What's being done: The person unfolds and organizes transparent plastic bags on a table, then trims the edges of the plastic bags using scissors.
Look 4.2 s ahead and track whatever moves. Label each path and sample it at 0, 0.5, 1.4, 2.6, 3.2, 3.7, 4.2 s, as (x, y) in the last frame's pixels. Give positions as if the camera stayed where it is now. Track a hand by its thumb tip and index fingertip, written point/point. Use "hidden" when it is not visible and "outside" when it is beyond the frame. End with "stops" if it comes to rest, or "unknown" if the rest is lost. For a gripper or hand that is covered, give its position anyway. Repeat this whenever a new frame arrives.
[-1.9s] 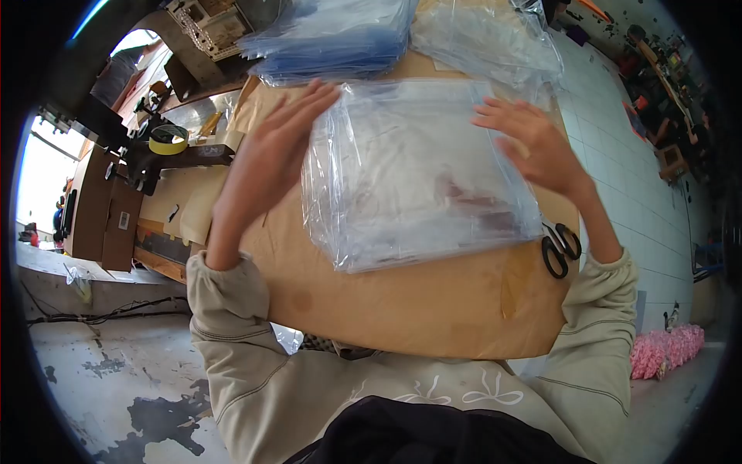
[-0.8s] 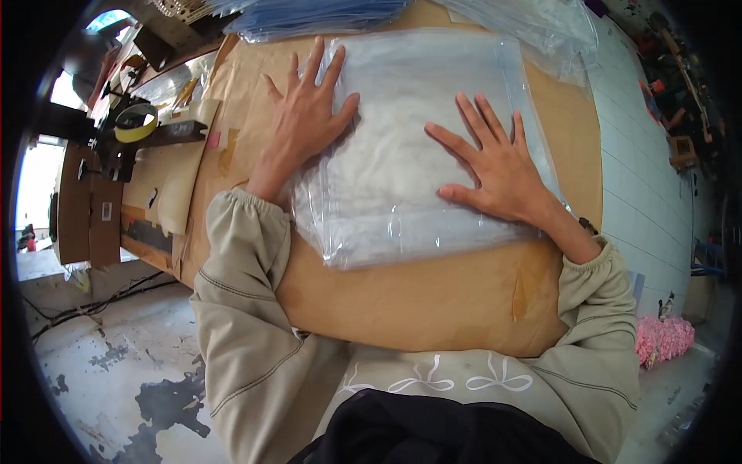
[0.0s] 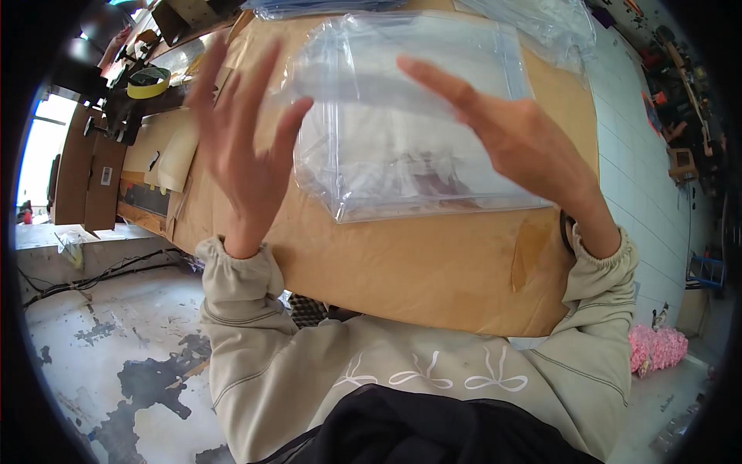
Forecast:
stack of clear plastic bags: (412, 110) (422, 113) (425, 95) (392, 81) (413, 126) (360, 156) (420, 134)
left hand: (314, 108)/(305, 72) (357, 162)/(364, 132) (367, 106)/(363, 88) (352, 131)/(344, 119) (342, 238)/(361, 224) (361, 367)/(361, 369) (330, 222)/(308, 182)
right hand: (460, 125)/(409, 77) (446, 173)/(428, 138) (452, 131)/(453, 94) (429, 103)/(416, 82) (425, 209)/(431, 189) (477, 180)/(446, 169) (552, 141)/(528, 107)

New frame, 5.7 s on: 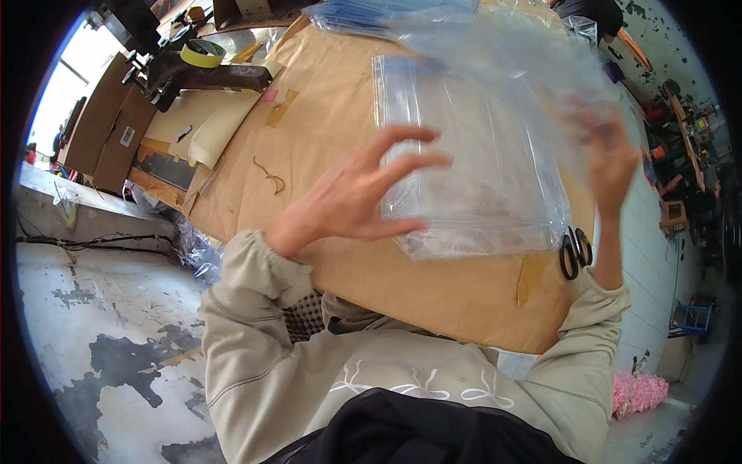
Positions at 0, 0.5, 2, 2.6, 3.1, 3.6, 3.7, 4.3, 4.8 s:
stack of clear plastic bags: (504, 99) (474, 154) (472, 143) (646, 98) (470, 146) (561, 79) (506, 87) (452, 164) (449, 156)
left hand: (416, 205)/(445, 162) (419, 246)/(431, 216) (445, 249)/(449, 204) (390, 244)/(381, 206) (433, 267)/(429, 228) (377, 127)/(325, 53) (367, 98)/(312, 39) (365, 189)/(407, 154) (365, 200)/(405, 180)
right hand: (587, 115)/(584, 91) (536, 212)/(520, 181) (466, 237)/(482, 200) (693, 188)/(702, 179) (464, 235)/(460, 205) (700, 117)/(692, 103) (679, 110)/(660, 95) (493, 265)/(498, 201) (525, 209)/(531, 165)

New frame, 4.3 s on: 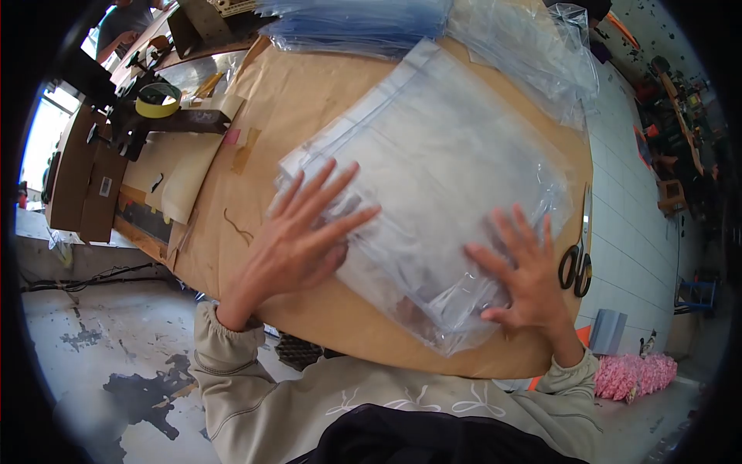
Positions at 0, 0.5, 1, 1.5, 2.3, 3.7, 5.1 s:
stack of clear plastic bags: (431, 197) (428, 187) (432, 190) (432, 190) (432, 190) (499, 57) (455, 221)
black-handled scissors: (581, 247) (581, 247) (585, 233) (497, 333) (207, 214) stops
left hand: (334, 246)/(373, 208) (337, 253)/(378, 228) (338, 254)/(372, 223) (436, 343)/(417, 264) (232, 174)/(219, 148) (311, 30)/outside (295, 295)/(269, 231)
right hand: (476, 313)/(481, 244) (512, 252)/(520, 193) (564, 251)/(604, 231) (477, 355)/(494, 291) (582, 285)/(568, 263) (605, 169)/(628, 120) (580, 349)/(561, 317)

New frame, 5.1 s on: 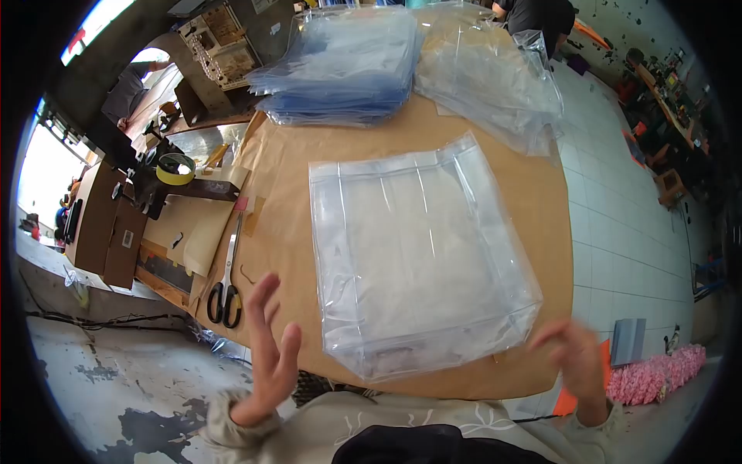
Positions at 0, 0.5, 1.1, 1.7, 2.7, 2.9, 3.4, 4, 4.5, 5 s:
stack of clear plastic bags: (417, 261) (406, 240) (408, 237) (414, 262) outside outside (331, 43) (345, 36) (337, 69) (337, 69)
single clear plastic bag: (489, 81) (489, 81) (489, 81) (489, 81) (489, 81) (489, 81) (489, 81) (489, 81) (493, 77) (543, 76)
left hand: (295, 324)/(275, 279) (417, 328)/(423, 287) (410, 334)/(413, 295) (336, 349)/(323, 306) (321, 319)/(310, 294) (317, 318)/(308, 293) (311, 306)/(303, 262) (301, 46)/(283, 88) (373, 112)/(314, 86) (413, 219)/(402, 179)
right hand: (550, 355)/(534, 331) (442, 307)/(463, 253) (482, 279)/(501, 244) (500, 275)/(496, 244) (639, 36)/(628, 23) outside (394, 46)/(394, 38) (394, 20)/(408, 41) (476, 100)/(471, 79) (525, 78)/(521, 78)

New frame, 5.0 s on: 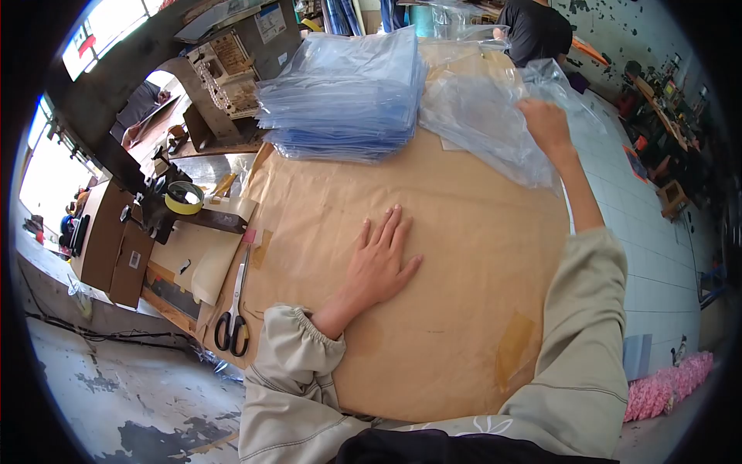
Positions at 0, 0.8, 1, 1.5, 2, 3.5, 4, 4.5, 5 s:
single clear plastic bag: (545, 110) (442, 296) (420, 284) (425, 277) (413, 268) (416, 279) (414, 278) (442, 218) (342, 217)
left hand: (418, 257)/(407, 218) (359, 236)/(358, 215) (337, 226)/(338, 208) (329, 225)/(330, 209) (300, 222)/(299, 206) (453, 182)/(448, 184) (452, 175)/(455, 173) (390, 120)/(407, 117) (385, 326)/(410, 308)
right hand: (526, 111)/(523, 110) (539, 206)/(544, 185) (521, 223)/(524, 209) (520, 229)/(527, 234) (495, 259)/(497, 247) (492, 305)/(499, 300) (492, 305)/(499, 300) (499, 242)/(500, 264) (491, 251)/(482, 257)

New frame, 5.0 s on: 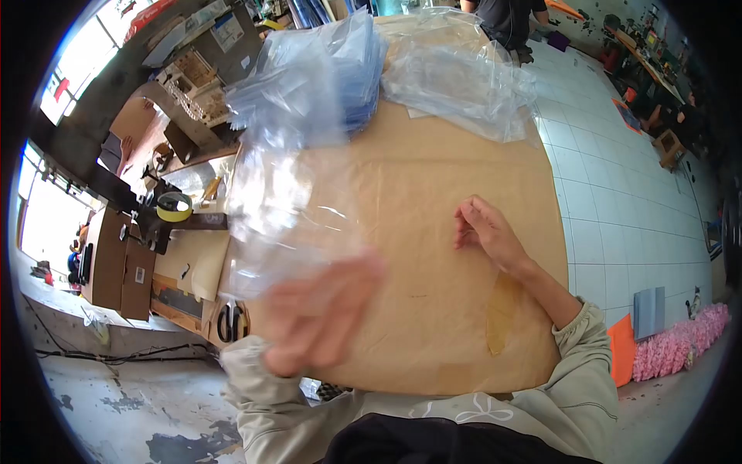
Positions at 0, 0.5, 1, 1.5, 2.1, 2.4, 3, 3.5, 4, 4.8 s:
black-handled scissors: (232, 309) (232, 309) (232, 309) (232, 309) (234, 288) (217, 289) (487, 223) (495, 226) (483, 309) (476, 302)
single clear plastic bag: (296, 191) (319, 235) (316, 230) (309, 236) (316, 229) (317, 228) (324, 232) (331, 234) stops
left hand: (339, 287)/(361, 266) (395, 292)/(402, 258) (385, 293)/(371, 247) (389, 297)/(394, 272) (430, 276)/(437, 245) (426, 264)/(426, 240) (427, 274)/(426, 242) (426, 272)/(421, 244) (421, 266)/(416, 247) (418, 258)/(417, 234)
right hand: (463, 207)/(457, 215) (421, 282)/(415, 253) (419, 286)/(406, 265) (422, 258)/(408, 240) (235, 339)/(225, 330) (221, 331)/(198, 319) (496, 274)/(482, 269) (493, 258)/(503, 230) (474, 349)/(477, 335) (460, 345)/(472, 328)

